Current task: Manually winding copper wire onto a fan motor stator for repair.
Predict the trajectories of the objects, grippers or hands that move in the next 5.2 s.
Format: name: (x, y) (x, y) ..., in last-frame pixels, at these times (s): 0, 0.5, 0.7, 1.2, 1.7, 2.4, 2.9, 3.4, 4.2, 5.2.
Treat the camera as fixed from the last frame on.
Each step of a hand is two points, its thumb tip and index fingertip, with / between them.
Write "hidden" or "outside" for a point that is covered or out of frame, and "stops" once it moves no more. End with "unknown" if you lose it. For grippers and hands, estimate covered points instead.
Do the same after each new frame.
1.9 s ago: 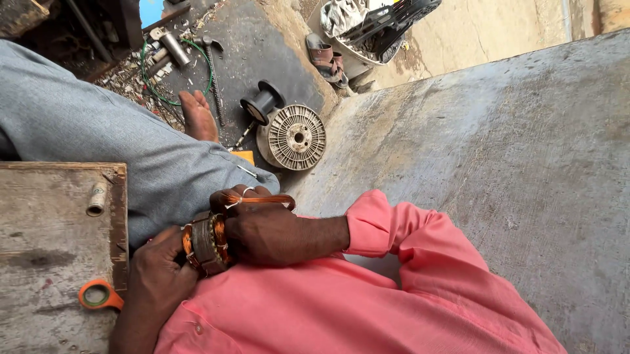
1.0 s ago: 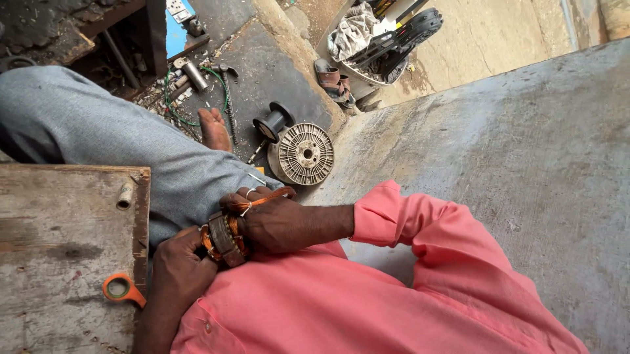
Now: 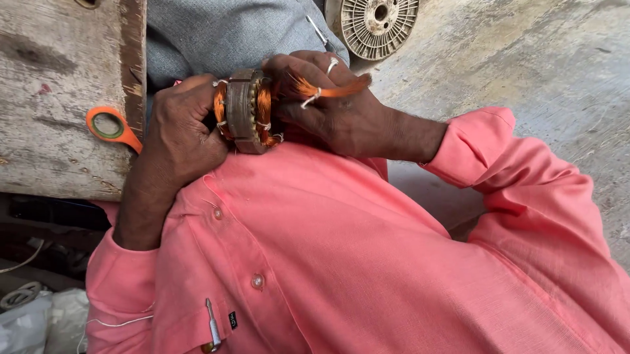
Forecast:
fan motor stator with copper windings: (244, 111) (247, 116) (247, 113) (250, 119) (247, 125) (239, 121) (247, 118) (245, 119) (254, 127) (242, 129)
tied copper wire coil: (321, 91) (321, 86) (324, 96) (321, 88) (318, 96) (315, 85) (321, 83) (316, 86) (322, 102) (293, 91)
left hand: (243, 113)/(234, 105) (246, 115)/(230, 114) (242, 115)/(233, 107) (241, 121)/(224, 115) (237, 126)/(219, 123) (238, 120)/(221, 117) (234, 119)/(218, 117) (230, 115)/(222, 116) (243, 128)/(226, 132) (238, 131)/(216, 134)
right hand: (287, 131)/(272, 103) (289, 132)/(273, 110) (299, 129)/(286, 101) (362, 269)/(352, 275) (463, 308)/(476, 320) (295, 136)/(263, 124) (291, 140)/(272, 123) (300, 131)/(272, 120) (395, 269)/(428, 287) (281, 149)/(269, 134)

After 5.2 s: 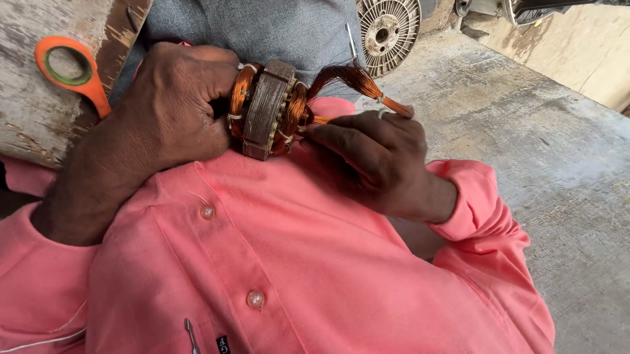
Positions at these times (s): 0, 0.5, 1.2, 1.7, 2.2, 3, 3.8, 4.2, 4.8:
fan motor stator with copper windings: (267, 109) (270, 106) (271, 106) (268, 105) (268, 106) (264, 101) (266, 96) (264, 95) (269, 97)
left hand: (259, 110)/(234, 104) (261, 111)/(229, 100) (258, 109)/(233, 101) (261, 106)/(236, 100) (254, 101)/(229, 98) (264, 99)/(234, 94) (268, 97)/(238, 91) (262, 96)/(246, 85) (269, 98)/(262, 76)
right hand: (315, 149)/(317, 130) (295, 149)/(297, 127) (291, 150)/(298, 116) (293, 148)/(295, 123) (294, 142)/(298, 110) (314, 140)/(309, 118) (318, 137)/(291, 110) (319, 136)/(295, 108) (323, 143)/(302, 114)

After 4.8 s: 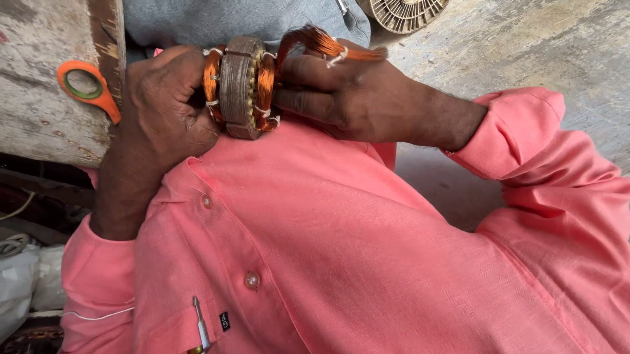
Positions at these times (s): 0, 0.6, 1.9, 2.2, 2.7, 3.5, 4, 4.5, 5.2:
fan motor stator with copper windings: (239, 88) (235, 82) (247, 77) (253, 84) (255, 93) (255, 86) (250, 88) (245, 91) (274, 97)
tied copper wire coil: (329, 51) (326, 52) (366, 11) (368, 34) (355, 31) (370, 41) (368, 44) (337, 36) (343, 49)
left hand: (242, 88)/(223, 70) (243, 87)/(226, 75) (253, 78)/(239, 63) (251, 77)/(243, 66) (227, 108)/(234, 93) (250, 92)/(249, 71) (243, 90)/(242, 77) (234, 87)/(249, 69) (240, 92)/(240, 78)
right hand: (307, 120)/(273, 96) (305, 118)/(270, 97) (293, 81)/(285, 23) (300, 95)/(307, 65) (289, 98)/(304, 75) (296, 109)/(295, 76) (295, 108)/(292, 61) (312, 126)/(284, 113) (313, 125)/(311, 122)

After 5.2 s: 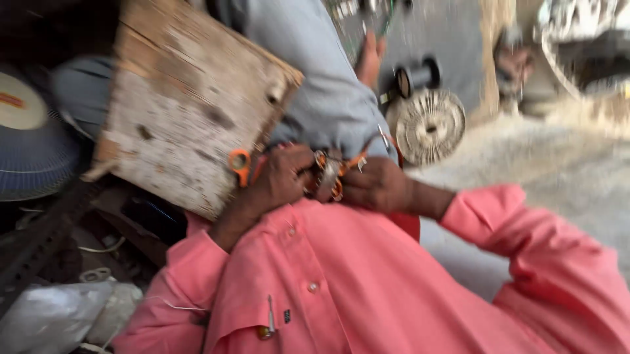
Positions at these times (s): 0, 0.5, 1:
fan motor stator with copper windings: (327, 177) (321, 165) (314, 162)
tied copper wire coil: (372, 152) (371, 134) (361, 134)
left hand: (306, 172)/(309, 164) (305, 160)/(297, 156) (300, 159)/(296, 155)
right hand: (350, 196)/(349, 193) (346, 188)/(338, 180) (353, 189)/(332, 178)

